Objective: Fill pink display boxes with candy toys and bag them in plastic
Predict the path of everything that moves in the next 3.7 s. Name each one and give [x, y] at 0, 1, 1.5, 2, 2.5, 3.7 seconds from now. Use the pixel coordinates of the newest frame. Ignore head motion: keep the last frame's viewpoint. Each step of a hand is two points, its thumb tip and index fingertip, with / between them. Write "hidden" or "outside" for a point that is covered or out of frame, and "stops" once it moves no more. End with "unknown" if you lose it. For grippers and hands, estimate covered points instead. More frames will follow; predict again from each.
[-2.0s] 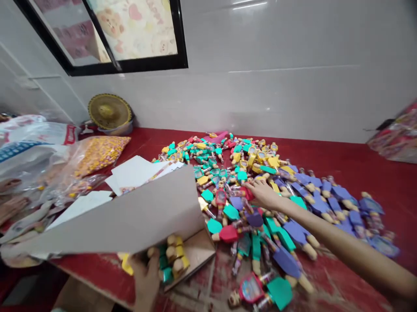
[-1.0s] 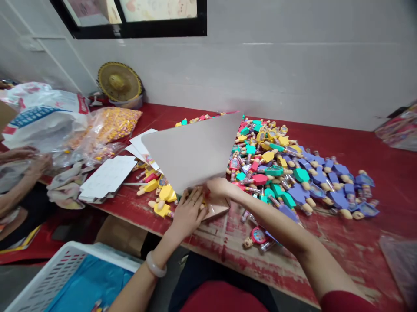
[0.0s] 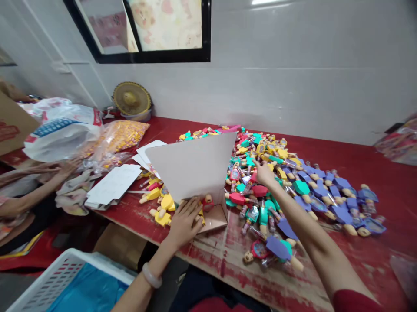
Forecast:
purple candy toy: [278, 249] [277, 247] [277, 246] [212, 221] stops
red candy toy: [237, 198] [237, 198] [237, 198] [237, 198] [234, 198] [224, 200]
left hand: [199, 220]/[202, 207] [202, 214]/[209, 199] [213, 211]/[213, 208] [208, 211]/[213, 207] [213, 217]/[213, 202] [224, 206]/[225, 203]

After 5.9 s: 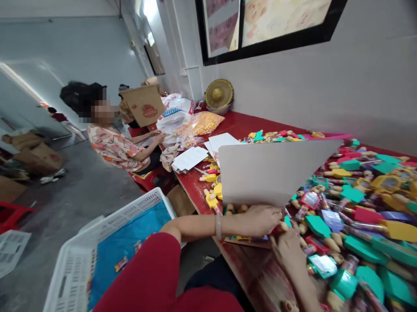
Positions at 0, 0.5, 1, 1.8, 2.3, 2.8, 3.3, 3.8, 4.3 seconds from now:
pink display box: [254, 221] [251, 214] [246, 211] [258, 216] [252, 251] [259, 219] [259, 220] [251, 213] [291, 281]
red candy toy with picture label: [317, 308] [317, 308] [318, 278] [287, 248] hidden hidden hidden hidden hidden
left hand: [276, 223]/[282, 226] [245, 211]/[255, 204] [263, 227]/[277, 226] [243, 193]/[240, 180] [216, 254]/[216, 231] [228, 222]/[227, 221] [228, 224]/[232, 221] [225, 199]/[228, 194] outside
right hand: [270, 229]/[277, 227] [341, 299]/[335, 275] [311, 275]/[318, 271] [286, 244]/[294, 245] [306, 306]/[294, 292] [288, 256]/[286, 257] [298, 256]/[291, 252] [260, 211]/[264, 197] [257, 219]/[263, 202]

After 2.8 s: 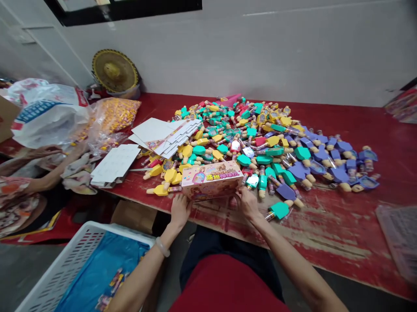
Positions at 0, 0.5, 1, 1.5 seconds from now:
pink display box: [212, 182] [212, 183] [204, 181] [243, 206]
left hand: [191, 200]/[190, 201] [192, 203]/[194, 198] [178, 183]/[179, 178] [248, 267]/[254, 242]
right hand: [237, 193]/[237, 195] [242, 188]/[238, 189] [209, 175]/[208, 162] [210, 183]/[209, 167]

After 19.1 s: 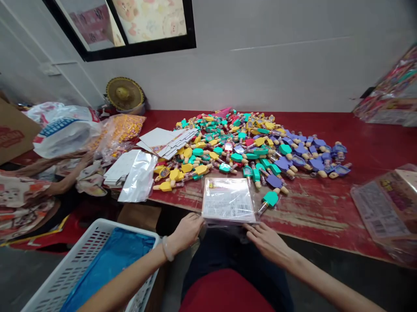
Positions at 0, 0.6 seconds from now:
pink display box: [227, 201] [231, 183]
clear plastic bag: [227, 211] [232, 198]
left hand: [204, 219]/[206, 222] [193, 220]/[200, 232]
right hand: [260, 231]/[247, 228] [216, 230]/[213, 231]

